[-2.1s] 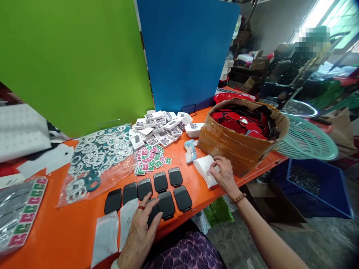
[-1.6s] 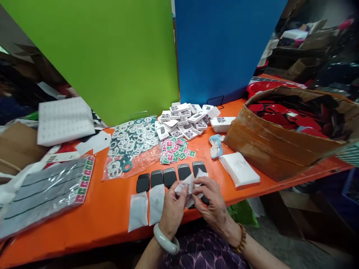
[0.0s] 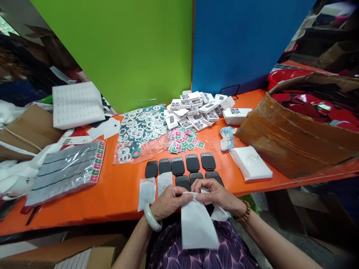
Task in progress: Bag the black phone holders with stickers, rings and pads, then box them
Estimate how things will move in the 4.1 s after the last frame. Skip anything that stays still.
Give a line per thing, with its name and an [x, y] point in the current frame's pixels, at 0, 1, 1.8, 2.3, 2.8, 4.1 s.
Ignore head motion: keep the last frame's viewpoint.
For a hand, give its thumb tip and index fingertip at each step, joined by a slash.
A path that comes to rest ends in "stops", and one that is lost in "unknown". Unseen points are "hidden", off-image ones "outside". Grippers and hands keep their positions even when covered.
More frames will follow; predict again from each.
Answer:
black phone holder: [182, 182] [180, 188] [182, 180] [191, 190] [181, 187] hidden
small white plastic bag: [197, 223] [173, 222] [178, 208] [190, 226] [180, 220] [182, 193]
small white plastic bag: [219, 212] [188, 186] [206, 191] [217, 195] [215, 202] [202, 198]
left hand: [193, 194]/[188, 207] [173, 213]/[176, 215] [177, 206]/[179, 209] [189, 208]/[185, 212] [181, 192]/[172, 199] [172, 181]/[168, 181]
right hand: [196, 198]/[197, 197] [184, 196]/[183, 183] [186, 176]/[191, 170] [192, 190]/[193, 182] [190, 190]/[192, 181] [182, 184]/[185, 181]

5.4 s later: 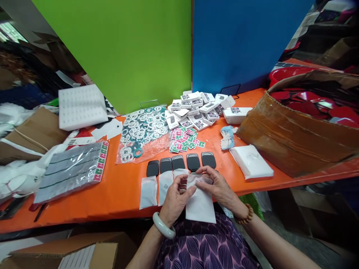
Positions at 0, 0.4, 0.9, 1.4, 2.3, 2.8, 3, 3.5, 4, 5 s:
small white plastic bag: [200, 200] [200, 207] [190, 192] [189, 191] [198, 212] [192, 202] [191, 200] [193, 197] [194, 209] [210, 188]
left hand: [194, 186]/[191, 180] [192, 182]/[192, 188] [185, 177]/[181, 181] [190, 182]/[187, 188] [196, 194]/[194, 203] [190, 210]/[191, 213] [190, 205]/[193, 211] [196, 199]/[197, 202] [192, 189]/[188, 193] [204, 191]/[199, 194]
right hand: [196, 183]/[197, 176] [200, 183]/[204, 191] [206, 195]/[201, 178] [196, 187]/[193, 176] [204, 194]/[209, 199] [200, 190]/[198, 180] [201, 185]/[201, 180] [204, 180]/[207, 170] [205, 188]/[206, 177] [221, 183]/[223, 185]

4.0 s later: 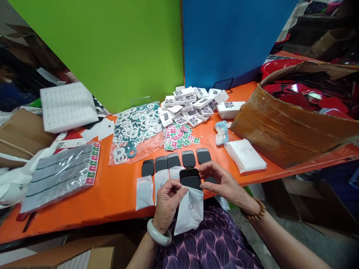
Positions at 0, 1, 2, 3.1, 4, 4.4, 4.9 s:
small white plastic bag: [189, 209] [212, 190] [193, 178] [206, 164] stops
small white plastic bag: hidden hidden hidden [239, 152] [223, 164] [211, 180] [219, 199]
left hand: [187, 188]/[183, 192] [199, 190]/[194, 192] [178, 178]/[177, 175] [197, 183]/[202, 175] unknown
right hand: [200, 186]/[201, 175] [216, 180]/[218, 182] [200, 167]/[198, 166] [248, 148]/[244, 149] [240, 170]/[239, 171] [219, 176]/[217, 161] [219, 179]/[221, 185]

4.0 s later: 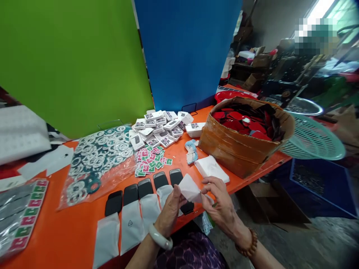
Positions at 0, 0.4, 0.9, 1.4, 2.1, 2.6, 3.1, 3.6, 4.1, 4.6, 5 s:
black phone holder: [187, 206] [187, 206] [187, 206] [183, 203] [188, 197] [185, 205] [179, 198] [185, 200] hidden hidden hidden
small white plastic bag: [190, 189] [180, 210] [189, 232] [176, 227] [179, 221] [180, 226] [185, 225] [198, 230] [191, 199] [188, 199] [183, 194]
right hand: [205, 193]/[203, 194] [186, 205]/[185, 187] [186, 208]/[191, 213] [189, 209]/[183, 195] [188, 196]/[193, 190] [184, 203]/[186, 197] [195, 205]/[197, 199] [199, 206]/[203, 209] [201, 197]/[202, 196] [187, 197]/[188, 187] [185, 191]/[184, 184]

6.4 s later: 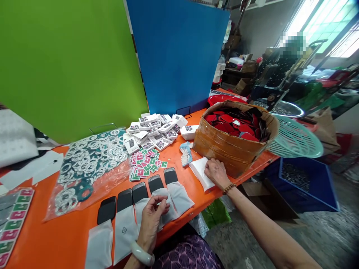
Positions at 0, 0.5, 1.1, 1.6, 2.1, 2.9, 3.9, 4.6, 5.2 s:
black phone holder: [107, 210] [107, 210] [107, 210] [107, 210] [107, 217] [97, 210] [111, 220] hidden hidden
small white plastic bag: [202, 171] [201, 173] [152, 222] [126, 244] outside [107, 251] [123, 241] [116, 233] [104, 216]
left hand: [167, 199]/[167, 200] [171, 197]/[171, 195] [141, 210]/[148, 223] [101, 234]/[111, 238] outside [95, 255]/[96, 261] [105, 242]/[102, 251] [94, 236]/[93, 245] [96, 217]/[94, 216]
right hand: [208, 169]/[207, 170] [208, 174]/[209, 177] [151, 204]/[150, 195] [121, 222]/[137, 226] [108, 222]/[107, 210] [90, 212]/[99, 201] [120, 232]/[129, 225] [109, 232]/[113, 220] [122, 204]/[125, 196]

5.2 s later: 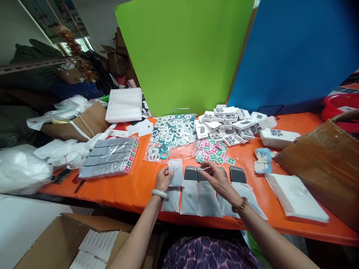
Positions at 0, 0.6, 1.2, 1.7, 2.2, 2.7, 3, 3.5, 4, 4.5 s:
black phone holder: [191, 173] [191, 173] [191, 173] [191, 173] [191, 173] [191, 173] [191, 173] [190, 174] [206, 178] [218, 180]
small white plastic bag: [175, 173] [172, 167] [174, 164] [173, 170] stops
small white plastic bag: hidden [291, 189] [287, 186] [264, 175] [219, 201] [210, 202] [191, 206] [188, 199] [207, 202] [215, 202]
left hand: [177, 170]/[173, 169] [174, 166]/[168, 160] [193, 168]/[183, 160] [235, 181]/[230, 175] [222, 187]/[218, 199] [204, 185]/[200, 192] [189, 194]/[189, 198] [187, 195]/[188, 197] [201, 191]/[200, 195] [215, 195]/[211, 197]
right hand: [200, 171]/[200, 166] [302, 182]/[297, 184] [300, 186]/[297, 188] [284, 184]/[283, 185] [223, 185]/[221, 180] [210, 184]/[217, 192] [195, 180]/[195, 174] [193, 171]/[192, 167] [211, 175]/[211, 167] [225, 176]/[225, 169]

